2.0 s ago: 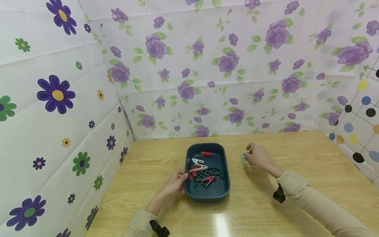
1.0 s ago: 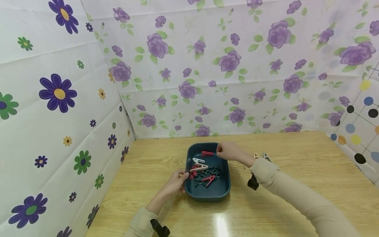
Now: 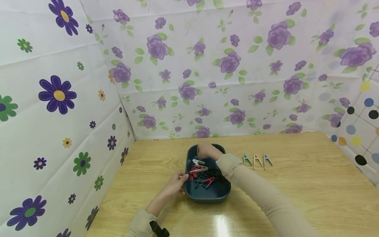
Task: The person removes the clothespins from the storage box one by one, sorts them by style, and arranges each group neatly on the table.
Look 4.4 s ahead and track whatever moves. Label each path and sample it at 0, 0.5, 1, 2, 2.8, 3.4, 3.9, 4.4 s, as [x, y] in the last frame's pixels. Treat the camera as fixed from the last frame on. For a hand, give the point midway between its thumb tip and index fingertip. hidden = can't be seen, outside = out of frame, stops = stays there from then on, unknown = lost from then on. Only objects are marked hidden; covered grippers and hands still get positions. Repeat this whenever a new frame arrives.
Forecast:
white clothespin: [198, 162] [199, 160] [200, 159] [199, 153] [201, 151] [204, 150] [209, 149] [217, 148]
right hand: [199, 156] [195, 163] [199, 164] [199, 157] [198, 153] [202, 149] [207, 149] [215, 148]

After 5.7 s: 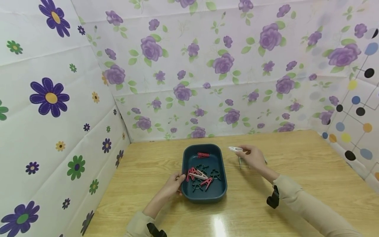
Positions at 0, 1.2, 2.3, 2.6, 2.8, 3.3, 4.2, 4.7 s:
white clothespin: [236, 149] [253, 149] [265, 153] [268, 154] [268, 154] [269, 156] stops
right hand: [234, 148] [251, 150] [262, 154] [264, 156] [266, 159] stops

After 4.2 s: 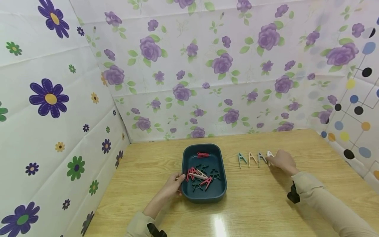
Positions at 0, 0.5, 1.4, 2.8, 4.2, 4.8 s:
right hand: [267, 160] [268, 159] [266, 155] [244, 152] [219, 161] [214, 163]

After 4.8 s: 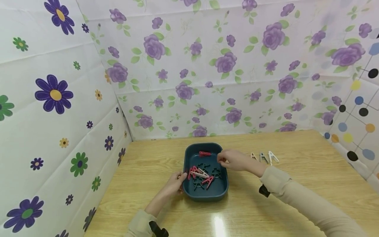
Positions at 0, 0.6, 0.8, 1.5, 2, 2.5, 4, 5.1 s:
pale pink clothespin: [201, 173] [201, 173] [201, 173] [200, 176] [204, 185] [204, 185] [203, 181] [215, 162]
right hand: [216, 162] [206, 166] [203, 168] [199, 175] [204, 182] [201, 181] [206, 181] [213, 162]

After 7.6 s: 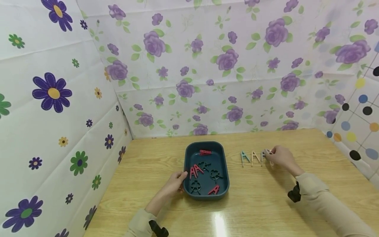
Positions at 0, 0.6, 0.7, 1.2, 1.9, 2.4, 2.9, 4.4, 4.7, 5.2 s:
pale pink clothespin: [269, 153] [281, 152] [282, 152] [282, 154] [283, 156] [283, 156] hidden [284, 156] stops
right hand: [265, 154] [276, 155] [278, 155] [280, 156] [280, 157] [281, 157] [275, 151] [247, 145] [242, 147] [234, 151]

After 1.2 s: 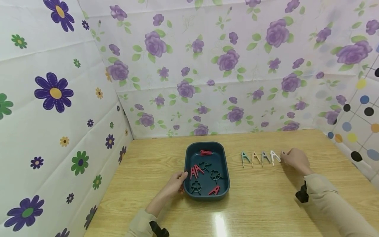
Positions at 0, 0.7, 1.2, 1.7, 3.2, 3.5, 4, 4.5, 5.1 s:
right hand: [280, 157] [281, 157] [281, 157] [276, 152] [248, 146] [243, 147] [234, 152] [225, 157] [211, 169]

